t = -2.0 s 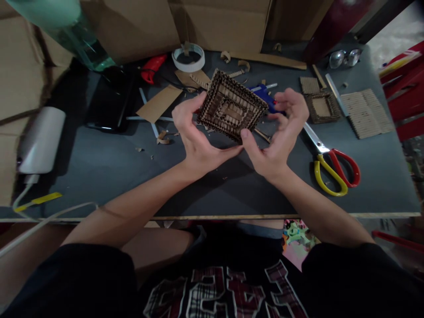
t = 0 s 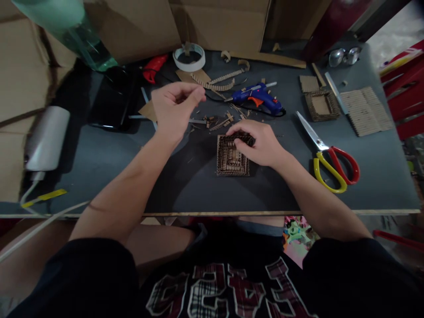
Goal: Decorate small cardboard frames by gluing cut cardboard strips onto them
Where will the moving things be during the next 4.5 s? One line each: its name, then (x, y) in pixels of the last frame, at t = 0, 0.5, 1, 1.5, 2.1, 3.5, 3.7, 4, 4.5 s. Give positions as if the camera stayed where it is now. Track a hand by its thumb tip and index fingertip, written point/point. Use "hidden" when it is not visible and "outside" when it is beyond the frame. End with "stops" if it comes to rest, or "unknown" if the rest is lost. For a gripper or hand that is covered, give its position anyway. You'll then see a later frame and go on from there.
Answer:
blue hot glue gun: (261, 96) (259, 98) (260, 89) (264, 93) (254, 109) (261, 127) (259, 132) (259, 128) (265, 122)
left hand: (201, 90)/(201, 90) (212, 117)/(217, 119) (209, 116)/(212, 113) (199, 109)/(194, 111) (206, 105)/(196, 101) (235, 138)/(228, 135) (235, 138)/(229, 135) (231, 130)/(230, 129) (213, 127)/(215, 123)
right hand: (238, 139)/(230, 138) (262, 107)/(263, 98) (259, 98)/(267, 95) (259, 112)/(267, 96) (254, 122)/(256, 110) (263, 128)/(263, 107) (263, 131)/(259, 112) (261, 127)/(256, 114) (266, 121)/(265, 108)

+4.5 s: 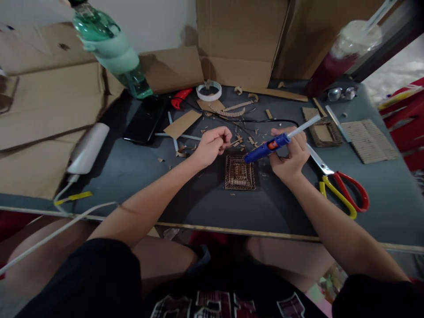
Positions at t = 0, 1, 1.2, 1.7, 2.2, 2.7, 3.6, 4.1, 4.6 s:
blue hot glue gun: (270, 147) (269, 149) (271, 146) (271, 146) (266, 150) (266, 151) (258, 159) (268, 148) (263, 120)
left hand: (224, 146)/(226, 143) (243, 156)/(244, 158) (235, 142)/(235, 145) (229, 132)/(231, 134) (235, 164)/(234, 156) (234, 164)/(233, 157) (235, 164)/(234, 156) (235, 164)/(235, 156) (214, 117)/(217, 112)
right hand: (270, 145)/(270, 134) (268, 147)/(267, 134) (271, 145)/(269, 133) (270, 145)/(269, 135) (268, 147)/(266, 134) (268, 146)/(264, 136) (268, 151)/(256, 146) (272, 148)/(265, 130) (261, 128)/(268, 124)

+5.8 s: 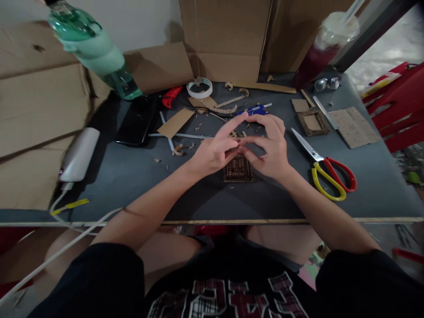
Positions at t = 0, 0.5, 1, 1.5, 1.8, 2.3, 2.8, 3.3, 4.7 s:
right hand: (243, 145)/(239, 145) (241, 155)/(240, 158) (242, 156)/(238, 159) (242, 156)/(240, 160) (241, 155)/(241, 160) (241, 156)/(240, 161) (242, 156)/(241, 161) (252, 151)/(243, 134) (253, 165)/(240, 157)

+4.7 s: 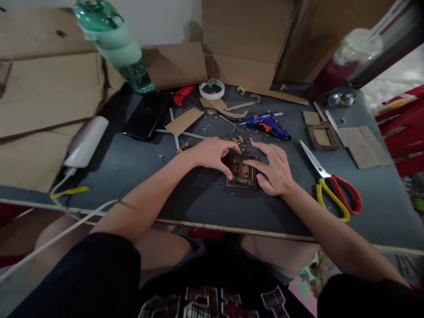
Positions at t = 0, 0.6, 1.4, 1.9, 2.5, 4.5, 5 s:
left hand: (232, 180)/(236, 156) (233, 178)/(236, 155) (232, 180)/(237, 156) (233, 179)/(237, 156) (238, 156)/(239, 155) unknown
right hand: (256, 173)/(244, 163) (257, 173)/(243, 164) (255, 174)/(243, 165) (256, 173)/(246, 160) (253, 164)/(248, 154) (274, 82)/(314, 23) (244, 34)/outside

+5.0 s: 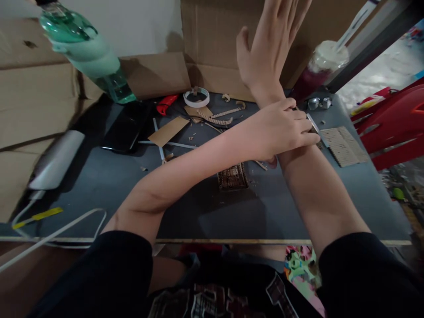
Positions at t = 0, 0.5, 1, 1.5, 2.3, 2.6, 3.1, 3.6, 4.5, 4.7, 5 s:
curved corrugated cardboard strip: (217, 121) (217, 122) (217, 122) (210, 119) (236, 148) (237, 154) (230, 159) (229, 152) (228, 153) (227, 154) (232, 138)
left hand: (276, 155)/(311, 140) (238, 141)/(240, 140) (210, 114)/(211, 117) (199, 120)/(207, 114) (223, 150)/(232, 147) (222, 154)/(233, 150) (223, 156)/(226, 138) (264, 139)/(287, 122) (212, 157)/(213, 150) (216, 154)/(217, 152) (228, 127)/(224, 130)
right hand: (223, 47)/outside (243, 91)/(234, 77) (257, 120)/(265, 117) (263, 135)/(266, 133) (248, 148)/(246, 145) (245, 156)/(245, 151) (241, 158)/(245, 146) (237, 104)/(232, 100) (247, 132)/(247, 129) (238, 151)/(235, 145) (237, 144)/(236, 144)

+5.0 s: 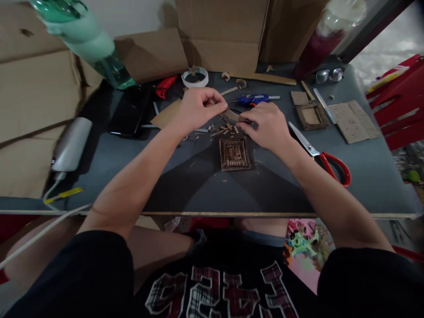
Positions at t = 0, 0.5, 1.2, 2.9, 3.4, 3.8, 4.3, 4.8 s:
red and yellow scissors: (319, 159) (319, 159) (319, 159) hidden (318, 160) (303, 166) (280, 160) (275, 158)
curved corrugated cardboard strip: (231, 116) (230, 130) (232, 120) (211, 103) (215, 106) (217, 108) (217, 102) (220, 104)
left hand: (227, 103)/(223, 108) (228, 113)/(225, 120) (239, 126)/(235, 127) (222, 114)/(225, 105) (224, 119)/(226, 107) (224, 116)/(225, 109) (228, 116)/(227, 113) (232, 119)/(230, 116)
right hand: (237, 123)/(236, 123) (239, 119)/(235, 118) (251, 109)/(246, 84) unknown

